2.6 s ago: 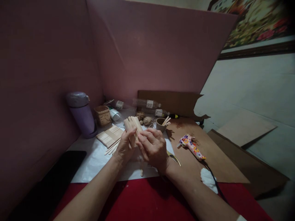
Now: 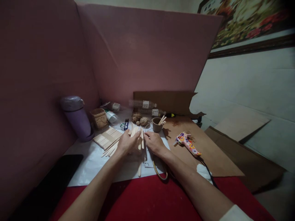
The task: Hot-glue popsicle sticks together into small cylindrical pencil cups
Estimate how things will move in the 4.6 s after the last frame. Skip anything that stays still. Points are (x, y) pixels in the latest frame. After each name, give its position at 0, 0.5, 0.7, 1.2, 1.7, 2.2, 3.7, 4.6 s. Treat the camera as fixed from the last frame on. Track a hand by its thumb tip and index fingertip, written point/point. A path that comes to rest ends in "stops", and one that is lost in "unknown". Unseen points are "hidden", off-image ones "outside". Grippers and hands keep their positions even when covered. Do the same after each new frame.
unfinished popsicle-stick cup: (137, 138) (134, 143) stops
decorated stick cup with twine trim: (99, 118) (99, 118) (99, 117) (100, 113) (122, 109) (138, 116) (142, 121) (143, 120)
left hand: (139, 131)/(132, 131) (123, 121)/(120, 119) (109, 115)/(109, 112) (104, 112)/(102, 113) (113, 105)/(111, 107) (128, 111)/(124, 113) (138, 119)/(133, 117) (137, 119)/(133, 118)
right hand: (145, 134)/(143, 138) (146, 136)/(143, 139) (145, 136)/(144, 140) (144, 137)/(143, 141) (144, 135)/(143, 139) (149, 121)/(145, 120) (139, 132)/(149, 116) (140, 131)/(151, 115)

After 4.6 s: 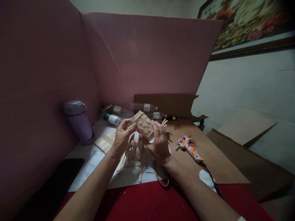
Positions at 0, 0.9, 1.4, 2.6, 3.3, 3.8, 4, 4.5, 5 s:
decorated stick cup with twine trim: (143, 126) (140, 125) (139, 126) (137, 124) (137, 125) (136, 125) stops
left hand: (138, 124)/(134, 122) (137, 123)/(135, 122) (135, 121)/(132, 123) (133, 122)/(129, 120) (134, 122)/(130, 120) (139, 124)/(124, 115) (139, 124)/(123, 115) (141, 126)/(124, 113) (139, 127)/(128, 115)
right hand: (141, 135)/(152, 119) (143, 139)/(141, 128) (139, 140)/(150, 119) (145, 136)/(147, 121) stops

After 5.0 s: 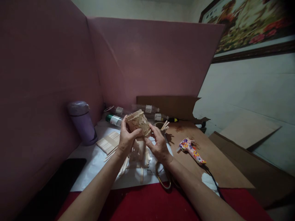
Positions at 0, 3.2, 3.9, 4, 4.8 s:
unfinished popsicle-stick cup: (138, 151) hidden (125, 134) (124, 135) (128, 135)
decorated stick cup with twine trim: (138, 124) (107, 124) stops
right hand: (145, 138)/(147, 123) (148, 137)/(147, 141) (150, 144)/(146, 146) (150, 144)/(146, 146) (149, 151)/(146, 150)

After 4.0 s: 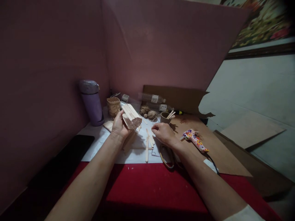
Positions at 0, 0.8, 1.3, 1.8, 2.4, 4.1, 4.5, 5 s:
unfinished popsicle-stick cup: (131, 117) (135, 118) (139, 119) (140, 118) (137, 117) (138, 117) (137, 118) (142, 119)
floral hot glue gun: (194, 138) (194, 138) (194, 138) (194, 138) (194, 138) (194, 135) (194, 132) (193, 121)
single popsicle stick: hidden (146, 131) (155, 121) (144, 114) (141, 114) hidden hidden hidden
left hand: (125, 109)/(131, 107) (130, 110)/(136, 109) (133, 110)/(141, 110) (137, 112)/(141, 112) (134, 110)/(138, 110) (132, 108)/(138, 107) (132, 108)/(139, 107) (137, 111)/(146, 112)
right hand: (155, 130)/(151, 131) (153, 136)/(150, 135) (154, 124)/(155, 116) (151, 130)/(143, 115) (150, 131)/(140, 119) (187, 134)/(190, 136) (192, 133)/(194, 138) (190, 132)/(192, 138)

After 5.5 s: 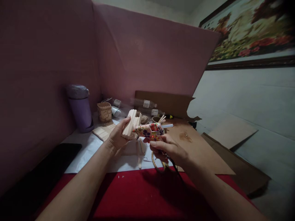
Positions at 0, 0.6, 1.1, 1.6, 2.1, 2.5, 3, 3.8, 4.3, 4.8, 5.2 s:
unfinished popsicle-stick cup: (132, 125) (131, 125) (133, 126) (129, 129) (133, 127) (135, 127) (135, 127) (137, 128) (137, 128) (137, 129) (135, 127)
floral hot glue gun: (152, 131) (154, 131) (162, 127) (166, 126) (166, 127) (167, 127) stops
left hand: (131, 118)/(138, 120) (130, 118)/(135, 119) (140, 127)/(135, 118) (138, 128)/(132, 121) (142, 131)/(132, 121) (142, 127)/(131, 117) (143, 133)/(135, 122) (139, 125)/(142, 122) (140, 125)/(142, 123) (139, 125)/(142, 123) (144, 130)/(127, 111)
right hand: (150, 142)/(158, 149) (151, 142)/(158, 152) (156, 134)/(160, 146) (159, 131)/(159, 138) (159, 132)/(159, 140) (159, 132)/(160, 141) stops

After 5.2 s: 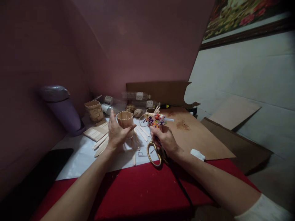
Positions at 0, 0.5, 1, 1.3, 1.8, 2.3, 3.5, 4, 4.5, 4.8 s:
unfinished popsicle-stick cup: (125, 123) (125, 123) (124, 123) (127, 125) (128, 128) (129, 129) stops
floral hot glue gun: (155, 121) (156, 121) (153, 122) (151, 126) (145, 134) (145, 135) (145, 133) (146, 132) (147, 130) (148, 129)
left hand: (136, 125)/(114, 108) (136, 126)/(124, 116) (126, 121)/(127, 118) (125, 118)/(131, 119) (129, 121)/(134, 124) stops
right hand: (150, 126)/(152, 136) (150, 127)/(153, 137) (149, 128)/(152, 142) (146, 133)/(150, 146) (141, 143)/(150, 154) (140, 144)/(151, 156) (141, 140)/(148, 153) (142, 139)/(147, 150) (143, 136)/(146, 146) (144, 135)/(145, 143)

